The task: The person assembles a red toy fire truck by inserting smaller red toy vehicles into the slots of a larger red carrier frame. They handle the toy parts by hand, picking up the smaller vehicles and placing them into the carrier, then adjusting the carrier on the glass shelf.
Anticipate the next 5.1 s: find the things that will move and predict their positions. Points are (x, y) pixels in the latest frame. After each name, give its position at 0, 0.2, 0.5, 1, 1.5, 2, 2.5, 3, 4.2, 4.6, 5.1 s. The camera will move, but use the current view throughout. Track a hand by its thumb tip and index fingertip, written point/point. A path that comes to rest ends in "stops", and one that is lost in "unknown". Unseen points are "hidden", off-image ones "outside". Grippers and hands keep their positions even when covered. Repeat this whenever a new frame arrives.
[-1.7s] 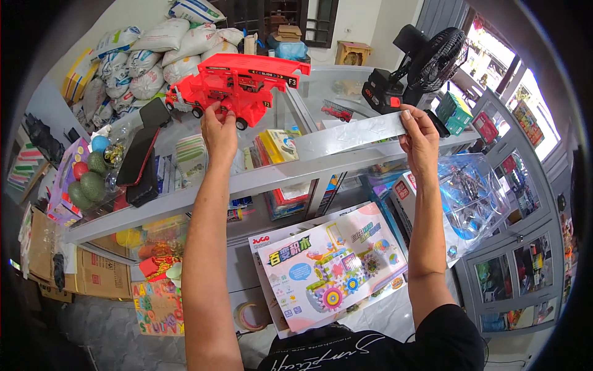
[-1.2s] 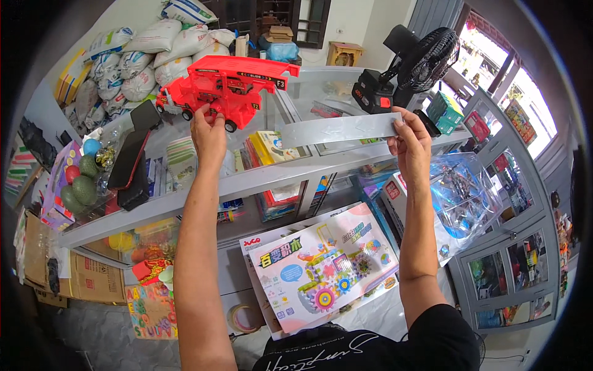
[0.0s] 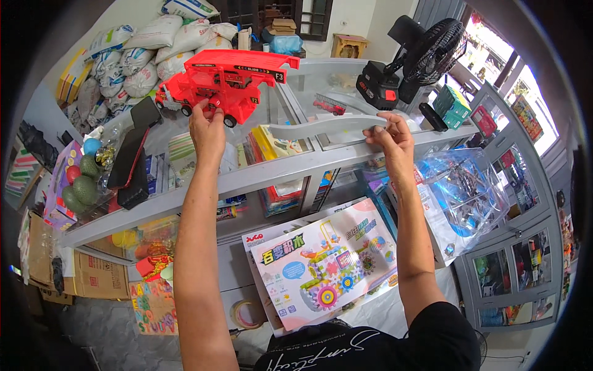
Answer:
curved grey plastic toy ramp: (324, 126) (330, 132) (320, 137) (317, 138) (313, 119) (287, 111) (286, 112) (280, 112) (277, 110) (290, 119) (283, 121)
left hand: (219, 109)/(208, 102) (220, 109)/(209, 102) (219, 110)/(208, 102) (221, 109)/(209, 102) (221, 109)/(209, 101) (218, 106)/(205, 99) (256, 122)/(252, 104) (239, 111)/(228, 97) (238, 108)/(219, 103) stops
right hand: (378, 128)/(377, 114) (371, 136)/(371, 124) (360, 149)/(359, 132) (353, 153)/(355, 125) (345, 149)/(349, 124) (311, 144)/(319, 117) (309, 143)/(317, 116) (306, 142)/(313, 116) (308, 138)/(314, 111) (337, 111)/(343, 98) (311, 136)/(316, 117)

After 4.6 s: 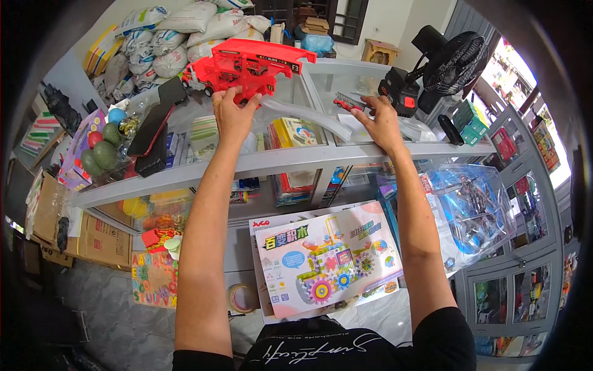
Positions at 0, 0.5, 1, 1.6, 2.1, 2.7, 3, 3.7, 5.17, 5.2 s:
curved grey plastic toy ramp: (308, 113) (300, 114) (296, 104) (288, 100) (290, 101) (294, 103) (294, 104) (290, 108) (305, 108) (305, 108)
right hand: (354, 111)/(361, 99) (325, 131)/(332, 113) (311, 124)/(322, 107) (303, 122)/(311, 103) (305, 120)/(314, 105) (307, 122)/(316, 106) (306, 121)/(314, 104) (301, 122)/(315, 106) (354, 108)/(360, 95) (356, 110)/(361, 96)

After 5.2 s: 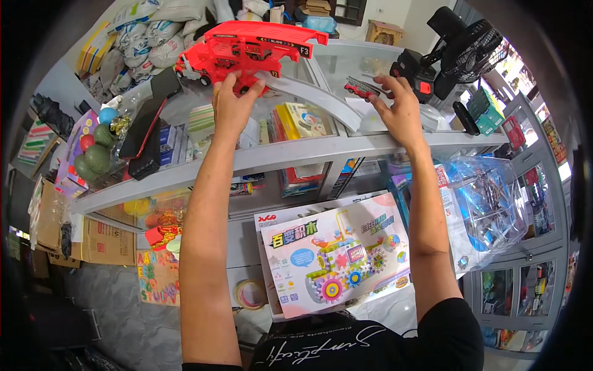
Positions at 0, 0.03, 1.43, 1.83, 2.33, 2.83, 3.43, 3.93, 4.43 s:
large red toy car-carrier truck: (243, 57) (243, 57) (244, 56) (244, 56) (245, 57) (265, 67) (270, 65) (261, 61) (251, 57)
small red toy fire truck: (361, 90) (361, 89) (351, 106) (334, 101) (298, 83) (266, 77) (274, 72) hidden hidden
left hand: (262, 84)/(242, 75) (263, 84)/(243, 75) (264, 80)/(244, 76) (263, 80)/(244, 76) (263, 78)/(242, 70) (267, 77)/(245, 64) (271, 75)/(246, 61) unknown
right hand: (367, 94)/(373, 80) (369, 96)/(374, 81) (347, 117)/(352, 96) (330, 110)/(334, 91) (306, 90)/(307, 73) (269, 81)/(275, 68) (280, 78)/(280, 69) (281, 69)/(285, 63) (295, 56)/(296, 53)

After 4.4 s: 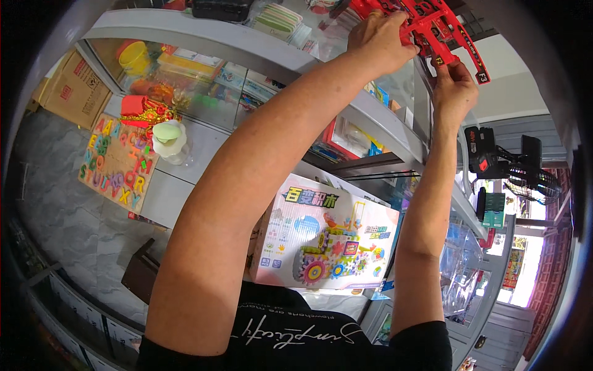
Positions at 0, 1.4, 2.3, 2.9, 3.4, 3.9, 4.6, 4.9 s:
large red toy car-carrier truck: (419, 25) (417, 22) (410, 14) (417, 32) (415, 32) (419, 37) (420, 35) (418, 32)
left hand: (420, 54)/(406, 19) (425, 60)/(408, 22) (423, 71)/(398, 24) (421, 106)/(424, 65) (413, 111)/(423, 81) (407, 111)/(417, 84) (404, 104)/(414, 81) (406, 102)/(414, 82)
right hand: (438, 59)/(439, 57) (428, 75)/(436, 59) (427, 83)/(430, 68) (442, 97)/(442, 90) (453, 99)/(449, 99) (468, 111)/(467, 104) (474, 119)/(481, 117) (474, 110)/(479, 102)

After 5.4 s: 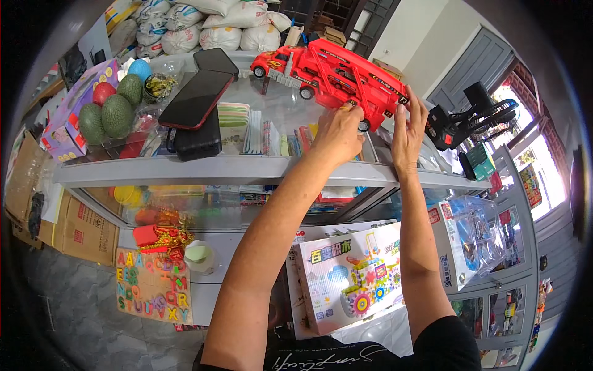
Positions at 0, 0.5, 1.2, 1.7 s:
left hand: (361, 138)/(359, 119) (358, 137)/(358, 120) (310, 135)/(302, 118) (312, 134)/(302, 119)
right hand: (401, 105)/(410, 88) (398, 107)/(414, 90) (404, 108)/(409, 103) (408, 117)/(408, 107)

